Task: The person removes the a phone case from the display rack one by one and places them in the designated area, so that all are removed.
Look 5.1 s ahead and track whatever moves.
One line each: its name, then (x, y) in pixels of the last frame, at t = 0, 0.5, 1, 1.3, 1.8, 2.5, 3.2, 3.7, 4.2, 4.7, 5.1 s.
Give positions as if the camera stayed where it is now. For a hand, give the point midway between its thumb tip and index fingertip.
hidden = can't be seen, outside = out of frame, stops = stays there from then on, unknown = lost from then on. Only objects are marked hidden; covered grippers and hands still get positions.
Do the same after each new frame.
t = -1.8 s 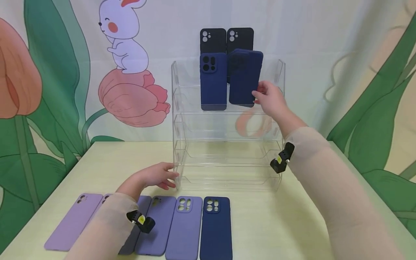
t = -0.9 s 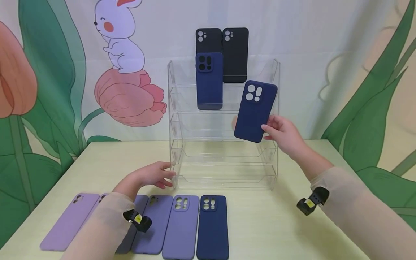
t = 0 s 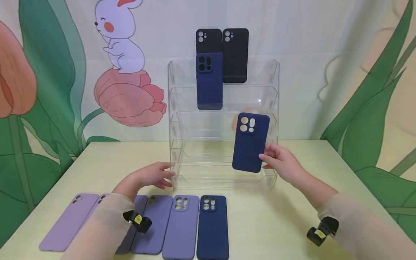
navy blue phone case: (251, 142) (249, 159) (249, 172) (248, 183) (248, 204) (247, 224) (244, 227) stops
right hand: (256, 152) (254, 165) (254, 176) (254, 186) (254, 206) (253, 214) (250, 215) (249, 198) (244, 169) (236, 141) (232, 123)

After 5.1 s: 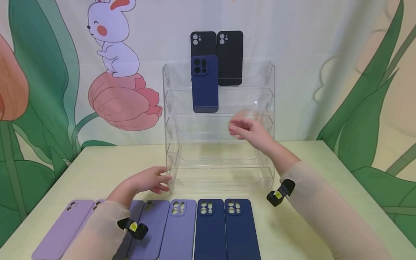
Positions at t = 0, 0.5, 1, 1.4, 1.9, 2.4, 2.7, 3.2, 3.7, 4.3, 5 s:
navy blue phone case: (205, 84) (205, 84) (205, 84) (203, 84) (210, 75) (219, 90) (224, 97) (230, 115) (238, 136) (248, 162) (261, 188)
right hand: (228, 125) (222, 102) (217, 97) (214, 95) (218, 90) (226, 105) (231, 111) (237, 127) (245, 145) (254, 167) (267, 190)

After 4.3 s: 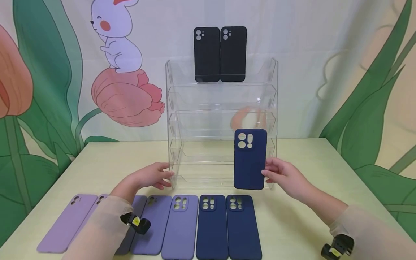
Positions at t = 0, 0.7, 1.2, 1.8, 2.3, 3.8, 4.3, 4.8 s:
navy blue phone case: (250, 159) (264, 185) (272, 201) (276, 217) (274, 224) (268, 225) stops
right hand: (256, 165) (270, 187) (279, 202) (282, 215) (281, 224) (253, 152) (246, 101) (243, 77)

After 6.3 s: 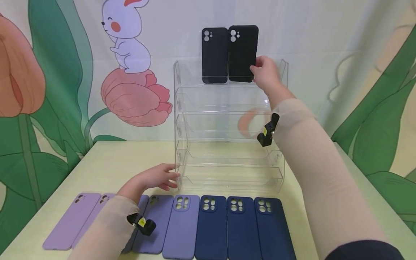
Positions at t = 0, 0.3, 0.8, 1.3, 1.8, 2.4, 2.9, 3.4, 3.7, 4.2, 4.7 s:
black phone case: (242, 54) (252, 38) (256, 62) (257, 91) (260, 110) (264, 130) (270, 143) (276, 158) (281, 169) (295, 189) (305, 210)
right hand: (248, 69) (252, 60) (258, 79) (260, 106) (264, 124) (268, 141) (274, 152) (279, 165) (285, 174) (299, 193) (310, 211)

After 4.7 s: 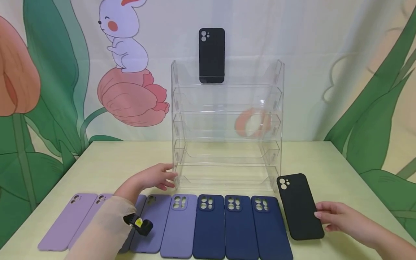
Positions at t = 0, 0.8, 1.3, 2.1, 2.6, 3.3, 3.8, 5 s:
black phone case: (300, 207) (304, 226) (307, 221) stops
black phone case: (212, 56) (212, 56) (212, 56) (212, 56) (212, 56) (212, 56) (212, 56) (230, 68)
right hand: (305, 207) (306, 221) (297, 203) (250, 112) (238, 84) (229, 71) (222, 70) (234, 86)

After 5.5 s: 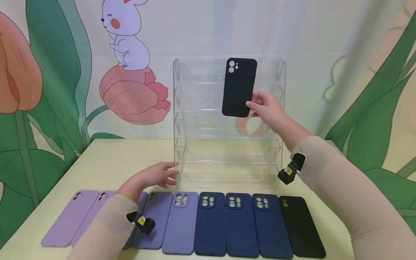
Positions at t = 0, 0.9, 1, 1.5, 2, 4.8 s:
black phone case: (239, 87) (255, 116) (258, 119) (268, 135) (278, 153) (332, 225)
right hand: (244, 104) (260, 128) (263, 131) (272, 146) (282, 162) unknown

